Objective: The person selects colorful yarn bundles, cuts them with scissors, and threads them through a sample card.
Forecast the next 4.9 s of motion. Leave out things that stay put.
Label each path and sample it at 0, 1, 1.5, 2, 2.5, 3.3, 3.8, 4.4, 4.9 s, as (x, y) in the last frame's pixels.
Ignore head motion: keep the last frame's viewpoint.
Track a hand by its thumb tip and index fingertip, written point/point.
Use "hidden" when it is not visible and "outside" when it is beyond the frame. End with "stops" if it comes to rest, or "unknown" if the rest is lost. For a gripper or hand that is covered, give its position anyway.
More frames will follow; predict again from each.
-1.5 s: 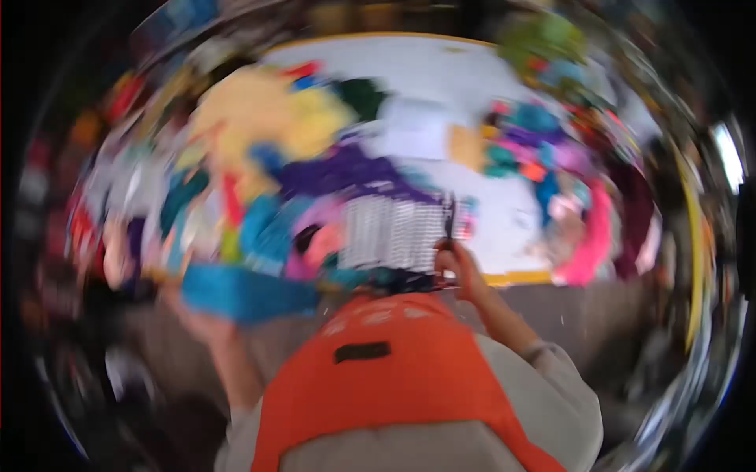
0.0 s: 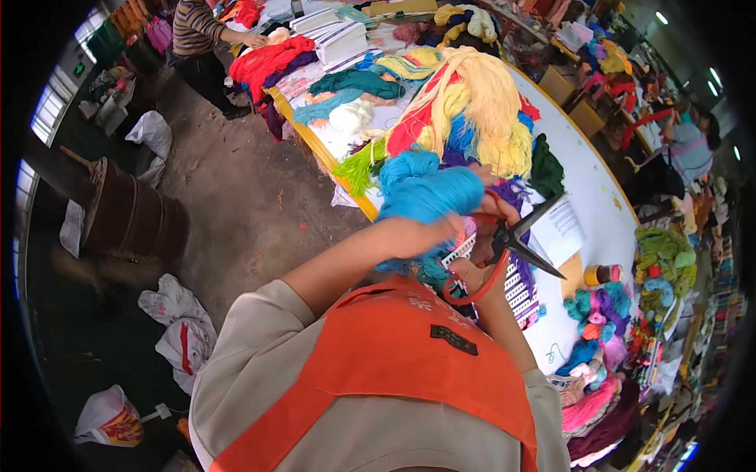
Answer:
red-handled scissors: (506, 240) (444, 235) (425, 225) (510, 227) (490, 197) (367, 182) (356, 192) (326, 187) (318, 174)
long turquoise yarn hank: (431, 195) (367, 162) (380, 182) (403, 188) (358, 134) (284, 124) (285, 143) (276, 137) (275, 150)
left hand: (476, 238)/(492, 188) (292, 121)/(394, 100) (322, 132)/(417, 127) (410, 218)/(430, 166) (293, 95)/(361, 73) (294, 107)/(311, 126) (294, 135)/(315, 161) (280, 116)/(299, 132) (285, 133)/(295, 160)
right hand: (453, 268)/(490, 201) (431, 255)/(424, 238) (409, 254)/(405, 235) (464, 250)/(487, 192) (466, 209)/(466, 189) (354, 209)/(359, 200) (347, 203)/(345, 205) (327, 184)/(321, 210) (313, 169)/(312, 190)

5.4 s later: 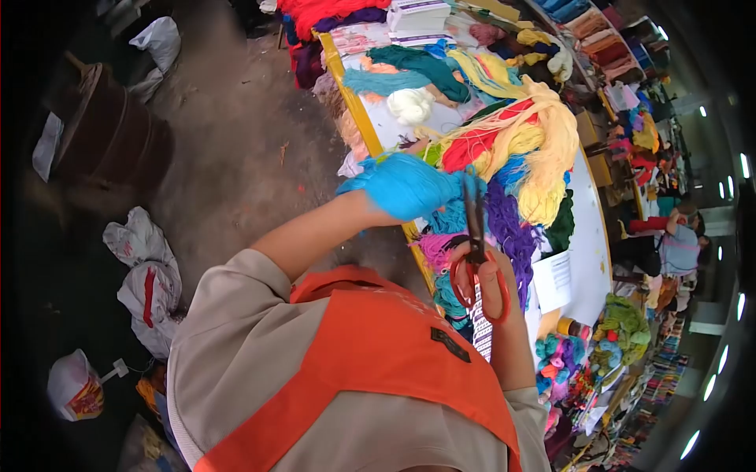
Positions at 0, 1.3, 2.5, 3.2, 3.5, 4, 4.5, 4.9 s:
red-handled scissors: (477, 251) (441, 265) (569, 276) (629, 244) (602, 232) (561, 275) (486, 389) (486, 390)
long turquoise yarn hank: (404, 186) (428, 206) (431, 211) (531, 113) (537, 137) (531, 141) stops
turquoise yarn bundle: (449, 217) (449, 217) (449, 217) (449, 217) (449, 217) (449, 217) (464, 201) (506, 171)
left hand: (440, 207)/(438, 204) (452, 227)/(458, 218) (469, 269)/(491, 206) (549, 31)/(559, 48) (536, 67)/(527, 74) (470, 159)/(471, 149) (468, 187)/(480, 181) (512, 169)/(514, 152)
right hand: (486, 263)/(457, 261) (451, 273)/(449, 293) (517, 290)/(527, 243) (617, 248)/(616, 243) (593, 236)/(592, 238) (557, 272)/(552, 278) (484, 379)/(482, 390) (478, 386)/(483, 389)

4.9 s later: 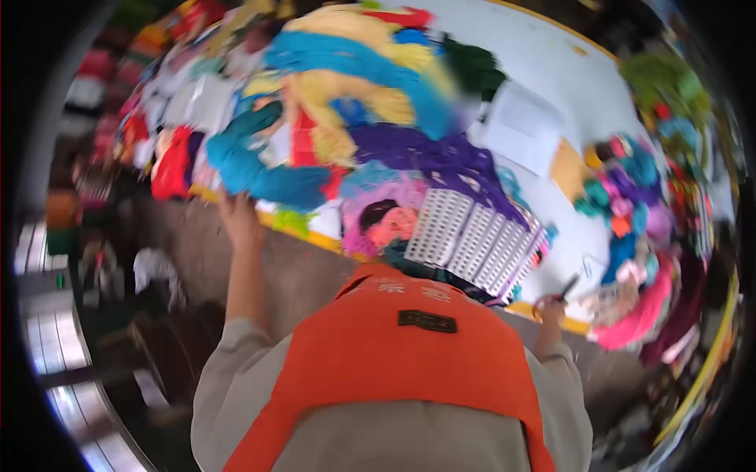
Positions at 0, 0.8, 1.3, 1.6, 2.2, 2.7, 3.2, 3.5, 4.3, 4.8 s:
turquoise yarn bundle: (262, 175) (295, 193) (281, 190) (272, 186) (238, 151) (172, 177) (223, 173) (240, 174) (359, 181) (370, 176)
left hand: (242, 187)/(233, 173) (292, 192)/(302, 172) (269, 201)/(271, 174) (219, 175)/(235, 152) (201, 181)/(237, 172) (134, 154)/(195, 121) (209, 166)/(266, 147) (240, 158)/(269, 160) (424, 184)/(422, 187) (436, 189)/(431, 194)
right hand: (547, 299)/(559, 297) (289, 204)/(279, 165) (285, 200)/(269, 179) (310, 173)/(311, 157) (257, 134)/(245, 95) (312, 148)/(325, 119) (251, 178)/(254, 171) (274, 170)/(276, 167) (454, 190)/(456, 190) (443, 188)/(448, 187)

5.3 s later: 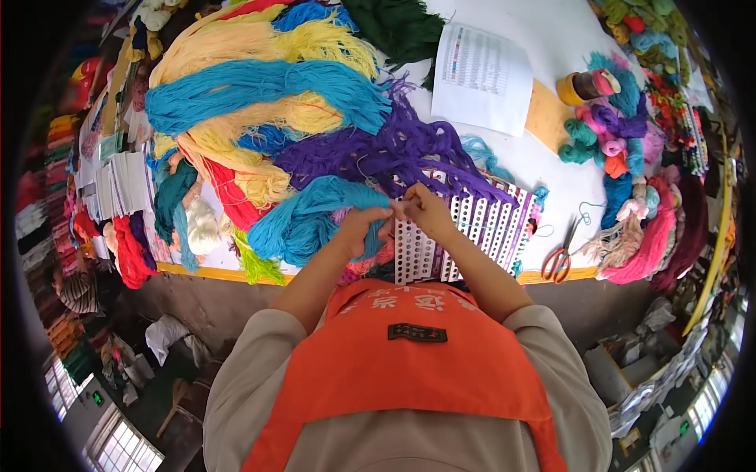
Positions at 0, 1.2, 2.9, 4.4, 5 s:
turquoise yarn bundle: (317, 212) (271, 283) (292, 223) (305, 204) (297, 263)
left hand: (388, 208)/(396, 210) (322, 280)/(339, 261) (255, 203)/(263, 193) (286, 171)/(293, 175) (337, 238)/(379, 212)
right hand: (408, 203)/(410, 199) (330, 288)/(333, 284) (569, 210)/(566, 212) (410, 211)/(416, 199) (366, 245)/(369, 235)

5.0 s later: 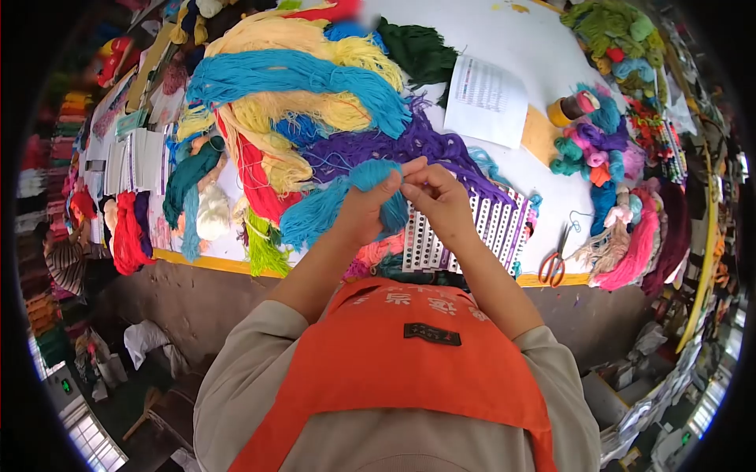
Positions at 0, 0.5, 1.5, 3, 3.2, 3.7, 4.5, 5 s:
turquoise yarn bundle: (345, 198) (347, 195) (359, 177) (343, 176) (347, 202) (321, 248) (348, 194) (379, 182)
left hand: (391, 169)/(419, 164) (400, 169)/(412, 172) (421, 186)/(420, 193) (348, 153)/(366, 149) (377, 175)/(405, 166) (389, 237)/(405, 222) (403, 180)/(409, 179) (454, 188)/(451, 191)
right hand: (406, 191)/(409, 183) (427, 189)/(429, 186) (493, 194)/(493, 189) (431, 193)/(436, 186) (414, 202)/(418, 194) (395, 247)/(395, 244) (549, 212)/(548, 209) (461, 188)/(464, 189)

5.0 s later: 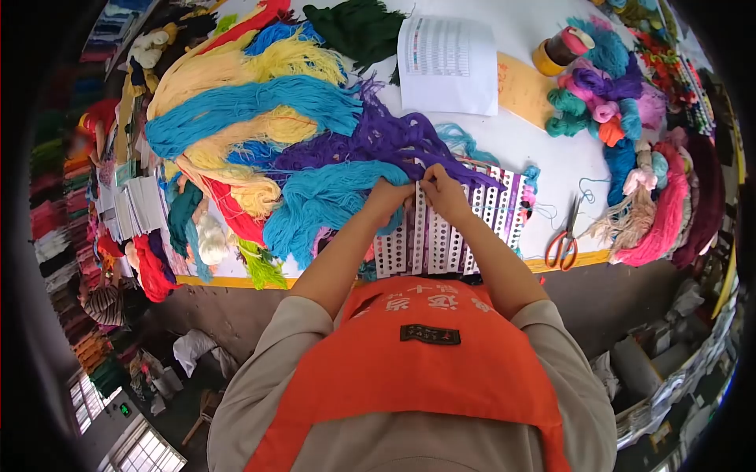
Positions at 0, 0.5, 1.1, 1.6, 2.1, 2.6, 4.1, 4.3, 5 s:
turquoise yarn bundle: (325, 198) (324, 192) (268, 202) (280, 265) (286, 255) (286, 221) (329, 185) (288, 187) (270, 287)
left hand: (414, 184)/(411, 189) (407, 186)/(414, 188) (233, 169)/(243, 165) (318, 235)/(362, 214) (316, 219)/(338, 200) (293, 195)/(304, 193) (357, 168)/(358, 176) (250, 153)/(258, 155) (308, 276)/(350, 258)
right hand: (423, 183)/(428, 182) (420, 187)/(422, 186) (412, 197)/(418, 187) (354, 245)/(356, 235) (369, 250)/(367, 249) (588, 213)/(584, 208) (436, 204)/(439, 171) (435, 205)/(439, 170) (341, 284)/(344, 281)

